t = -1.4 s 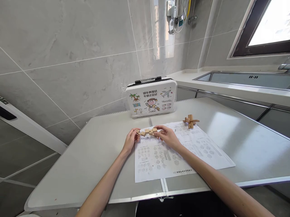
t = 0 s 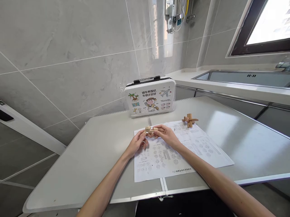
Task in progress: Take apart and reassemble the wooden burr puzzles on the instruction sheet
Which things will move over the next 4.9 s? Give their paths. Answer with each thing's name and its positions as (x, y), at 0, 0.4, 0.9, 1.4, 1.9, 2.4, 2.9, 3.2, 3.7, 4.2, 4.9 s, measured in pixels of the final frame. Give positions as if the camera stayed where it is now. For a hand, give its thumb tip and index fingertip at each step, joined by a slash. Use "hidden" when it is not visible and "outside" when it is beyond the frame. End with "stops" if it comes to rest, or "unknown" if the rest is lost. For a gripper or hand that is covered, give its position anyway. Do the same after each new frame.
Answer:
light wooden burr puzzle: (149, 131) (148, 135) (148, 136) (149, 138) (145, 132) (147, 135) (149, 137) (149, 139) (149, 137) (159, 123) (176, 122)
left hand: (147, 134)/(149, 130) (152, 141)/(149, 128) (154, 147)/(150, 132) (155, 149)/(152, 133) (149, 136)/(144, 128) (152, 141)/(146, 130) (154, 144)/(150, 132) (155, 146)/(151, 133) (152, 145)/(150, 131) (150, 138)/(148, 130) (150, 138)/(149, 133)
right hand: (154, 131)/(154, 129) (152, 136)/(153, 134) (152, 135)/(153, 135) (152, 136)/(154, 139) (156, 133)/(158, 131) (153, 136)/(152, 135) (153, 138)/(151, 136) (152, 139)/(150, 137) (152, 136)/(156, 143) (161, 123)/(161, 129) (176, 118)/(175, 123)

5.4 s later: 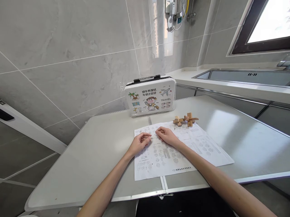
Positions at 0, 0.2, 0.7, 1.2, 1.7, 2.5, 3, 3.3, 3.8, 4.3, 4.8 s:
right hand: (156, 132)/(157, 134) (155, 135)/(156, 138) stops

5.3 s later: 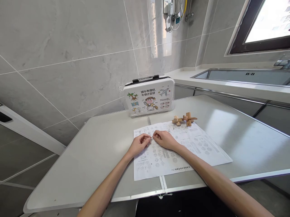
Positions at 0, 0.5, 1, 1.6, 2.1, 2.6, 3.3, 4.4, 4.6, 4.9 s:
brown wooden cross puzzle: (188, 119) (188, 119) (188, 119) (189, 119) (189, 118) (186, 114) (147, 134) (148, 136) stops
left hand: (151, 139)/(152, 139) (151, 139)/(151, 139) (150, 139)/(152, 139) (150, 139)/(151, 139) (150, 139)/(151, 139) (150, 139)/(151, 139) (151, 142)/(145, 128) (154, 145)/(146, 128) (153, 144)/(146, 129) (154, 147)/(146, 130)
right hand: (154, 137)/(155, 139) (154, 135)/(154, 138) (171, 115)/(170, 122) (183, 116)/(180, 120) (186, 115)/(184, 121) (180, 113)/(178, 118) (153, 134)/(154, 138) (154, 134)/(154, 136) stops

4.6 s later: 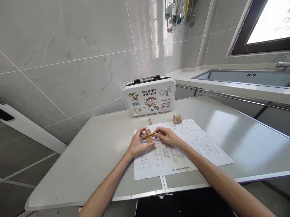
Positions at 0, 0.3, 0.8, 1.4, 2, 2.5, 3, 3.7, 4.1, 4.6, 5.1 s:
left hand: (154, 144)/(147, 128) (154, 146)/(147, 130) (155, 147)/(149, 131) (156, 149)/(149, 130) (156, 146)/(146, 128) (152, 140)/(148, 128) (154, 142)/(148, 128) (153, 142)/(145, 129) (152, 142)/(144, 128) (155, 146)/(145, 128) (157, 151)/(147, 127)
right hand: (155, 134)/(155, 135) (154, 136)/(154, 137) (155, 138)/(155, 138) (156, 139)/(155, 141) (154, 132)/(158, 138) (154, 134)/(156, 139) (154, 134)/(155, 138) (153, 135)/(153, 138) (153, 137)/(154, 141) (153, 133)/(149, 138) (153, 134)/(152, 137)

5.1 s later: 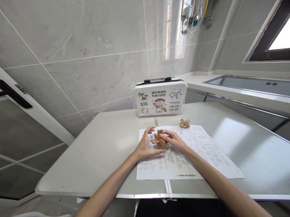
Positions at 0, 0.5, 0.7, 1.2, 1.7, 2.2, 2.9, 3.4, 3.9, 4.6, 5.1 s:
notched brown wooden slat: hidden hidden (155, 139) (150, 137) (148, 137) (146, 136) (144, 134) (144, 134) (144, 134) (148, 137) (151, 143)
notched brown wooden slat: hidden hidden hidden hidden hidden hidden hidden (167, 134) (163, 139) stops
left hand: (163, 152)/(155, 127) (162, 149)/(156, 130) (160, 147)/(154, 129) (155, 144)/(148, 127) (152, 140)/(147, 128) (159, 144)/(160, 139) (159, 145)/(159, 144) (153, 136)/(153, 136) (149, 134)/(148, 136) (150, 137)/(148, 131) (158, 146)/(156, 133)
right hand: (161, 135)/(159, 137) (159, 137)/(157, 137) (161, 134)/(159, 136) (163, 131)/(162, 133) (163, 131)/(161, 133) (161, 133)/(159, 135) (161, 133)/(162, 138) (167, 127)/(167, 131) (163, 133)/(163, 131) (161, 136)/(161, 131) (162, 137)/(161, 131)

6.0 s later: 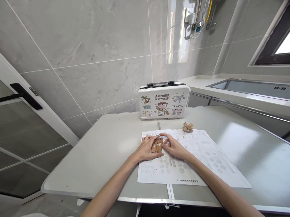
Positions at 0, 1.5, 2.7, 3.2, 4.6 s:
light wooden burr puzzle: (188, 128) (187, 127) (169, 128) (158, 140) (157, 138)
notched brown wooden slat: (154, 146) hidden (141, 138) stops
slotted brown wooden slat: (158, 145) hidden hidden (145, 135) (145, 135)
notched brown wooden slat: (160, 145) hidden (152, 140) (149, 132) (149, 132)
left hand: (163, 157)/(161, 138) (159, 145)/(156, 135) (159, 144)/(158, 136) (163, 148)/(161, 138) (163, 144)/(158, 135)
right hand: (162, 144)/(160, 135) (179, 130)/(186, 124) (173, 129)/(172, 129) (165, 140)/(164, 141) (164, 143)/(161, 134)

